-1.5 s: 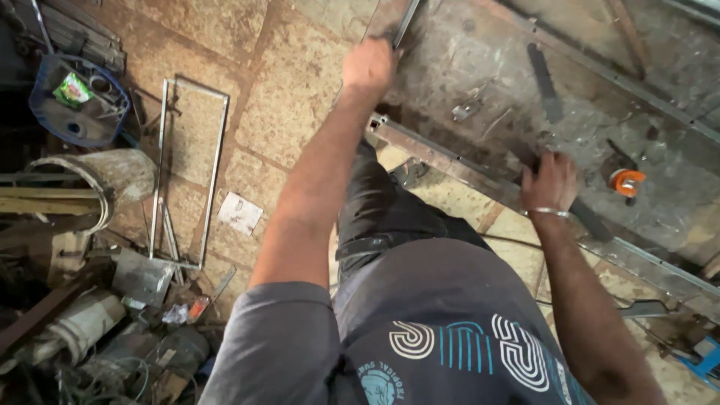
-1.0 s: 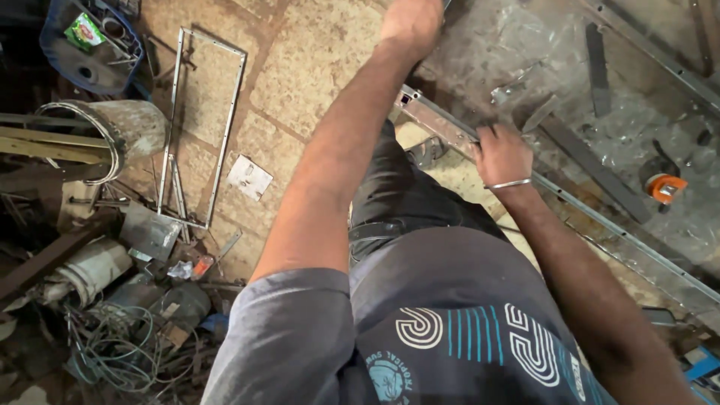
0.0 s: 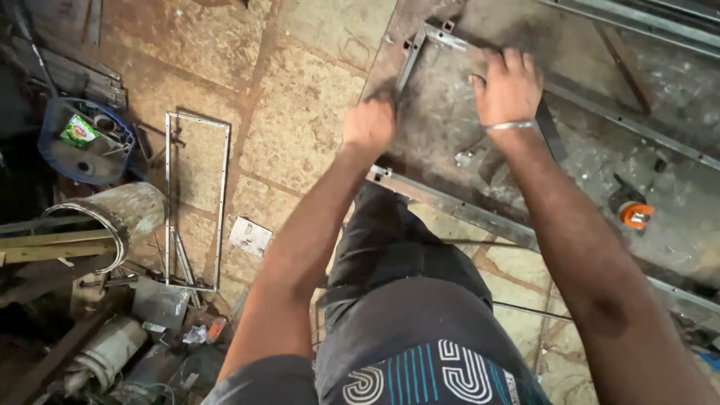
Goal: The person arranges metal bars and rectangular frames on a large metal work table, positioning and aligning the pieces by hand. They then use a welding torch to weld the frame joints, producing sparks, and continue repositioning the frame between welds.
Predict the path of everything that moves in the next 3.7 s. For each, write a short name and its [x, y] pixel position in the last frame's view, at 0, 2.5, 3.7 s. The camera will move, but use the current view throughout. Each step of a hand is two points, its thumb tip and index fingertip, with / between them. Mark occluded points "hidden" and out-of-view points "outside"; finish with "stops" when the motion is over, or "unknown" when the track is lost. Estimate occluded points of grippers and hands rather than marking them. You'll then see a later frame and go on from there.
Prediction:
metal hammer with square tube handle: [515, 175] [515, 175] [710, 386]
short steel tube with holes: [399, 92] hidden [342, 66]
long steel tube with holes: [585, 259] [610, 247] [538, 236]
right hand: [472, 83]/[487, 56] [445, 181]/[460, 159] outside/[718, 353]

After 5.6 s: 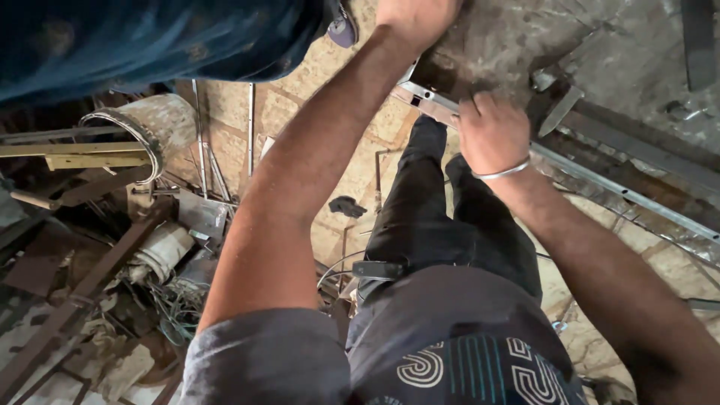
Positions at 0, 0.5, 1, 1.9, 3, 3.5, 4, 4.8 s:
long steel tube with holes: [641, 200] [640, 197] [606, 216] [623, 175] stops
right hand: [459, 123]/[465, 107] [449, 109]/[464, 99] [398, 96]/[430, 87] outside unknown

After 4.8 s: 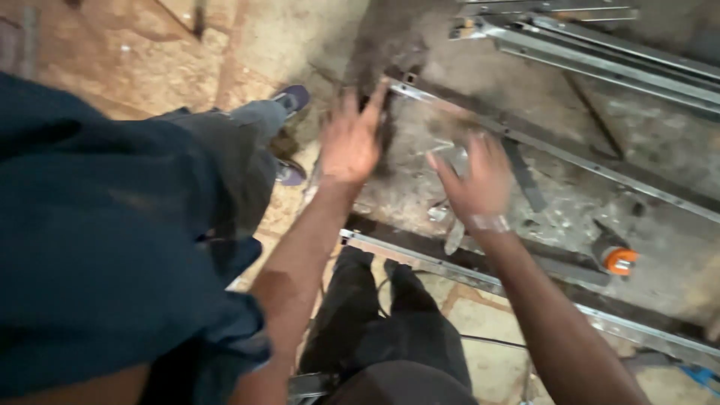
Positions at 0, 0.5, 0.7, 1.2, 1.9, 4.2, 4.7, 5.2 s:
metal hammer with square tube handle: [540, 261] [538, 255] [507, 223] [437, 121] [548, 235] [462, 204] stops
short steel tube with holes: [374, 141] [326, 157] [335, 160] [355, 155] [491, 203] hidden hidden hidden
left hand: [376, 126]/[379, 78] [386, 114]/[363, 79] [388, 111]/[364, 109] [387, 112]/[366, 109] [394, 105]/[364, 105] unknown
right hand: [430, 159]/[465, 134] [501, 246]/[510, 226] [488, 213]/[492, 189] [422, 129]/[439, 107] [484, 212]/[502, 195] [568, 338]/[568, 334] [561, 355]/[561, 351] [580, 358]/[579, 351]

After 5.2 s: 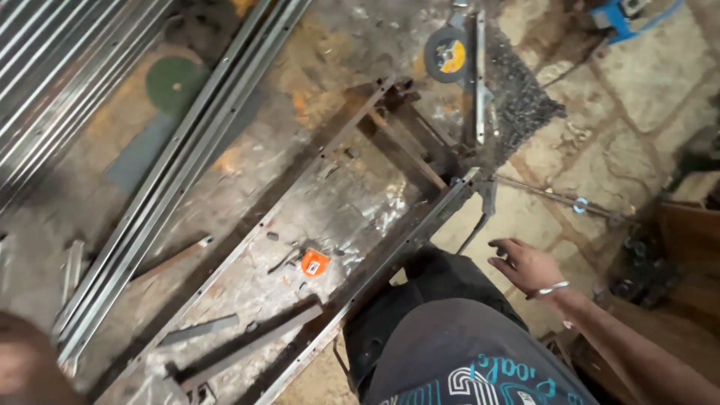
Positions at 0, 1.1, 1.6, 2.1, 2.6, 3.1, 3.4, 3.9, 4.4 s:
short steel tube with holes: [433, 126] [446, 123] [441, 131] [445, 127] [443, 131] [442, 135] [441, 133] [449, 133] [442, 133]
long steel tube with holes: [343, 312] [343, 312] [374, 300] [367, 302] [361, 308] [359, 315] [367, 310] [358, 311] [358, 311]
left hand: [20, 290]/[13, 281] [481, 167]/[471, 165] [472, 212]/[455, 198] [470, 219]/[454, 201] [469, 218]/[458, 206] [469, 212]/[459, 207] [475, 175]/[464, 174] [458, 117]/[441, 134] [455, 118]/[441, 131]
right hand: [492, 261]/[493, 246] [485, 171]/[484, 159] [462, 150]/[470, 133] [461, 149]/[471, 126] [449, 136]/[462, 119] [449, 138]/[461, 121] [448, 138]/[462, 124] [447, 85]/[445, 68] [409, 77]/[408, 73]

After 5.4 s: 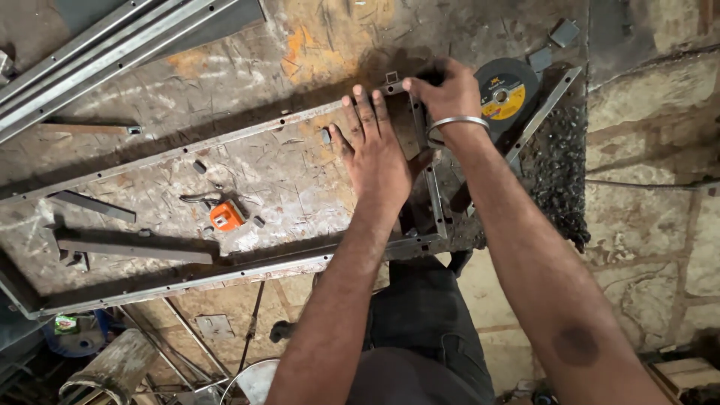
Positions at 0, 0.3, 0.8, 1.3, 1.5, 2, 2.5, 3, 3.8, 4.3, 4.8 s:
short steel tube with holes: [428, 160] [429, 159] [431, 160] [435, 163] [438, 171] [434, 166] stops
black welding torch: [459, 262] [459, 262] [459, 262] [459, 262] [464, 269] [536, 325] [479, 196] [474, 188] [471, 188] [469, 184] [466, 194]
left hand: [440, 153]/[370, 92] [425, 151]/[370, 93] [442, 157]/[375, 92] stops
right hand: [407, 83]/[417, 72] [411, 85]/[418, 75] [489, 162]/[503, 144] [439, 275]/[465, 259] [451, 287]/[462, 277] [534, 338]/[521, 332] [477, 215]/[475, 227] [472, 205]/[469, 213] [468, 205]/[465, 212] [464, 201]/[458, 201] [461, 213]/[462, 208]

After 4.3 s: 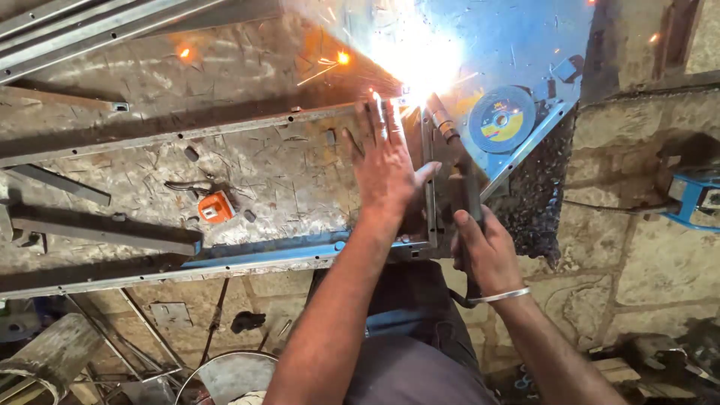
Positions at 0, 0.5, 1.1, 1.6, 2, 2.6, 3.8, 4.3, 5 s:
short steel tube with holes: [429, 172] [430, 173] [433, 174] [432, 184] [462, 200] [460, 194] stops
black welding torch: [465, 197] [460, 205] [469, 209] [486, 341] [498, 299] [499, 244] [502, 245] [499, 242] [486, 328]
left hand: [442, 172]/[382, 101] [437, 170]/[385, 101] [441, 168]/[390, 100] [423, 183]/[460, 179] [450, 249]/[469, 202] [444, 236]/[472, 196] [464, 198]/[470, 197] [465, 196]/[470, 196] [459, 195]/[462, 193]
right hand: [461, 213]/[452, 211] [456, 223]/[454, 218] [463, 221]/[459, 217] [478, 352]/[466, 353] [459, 289]/[490, 291] [461, 232]/[484, 235] [467, 229]/[499, 242] [467, 231]/[491, 239] [480, 339]/[468, 330]

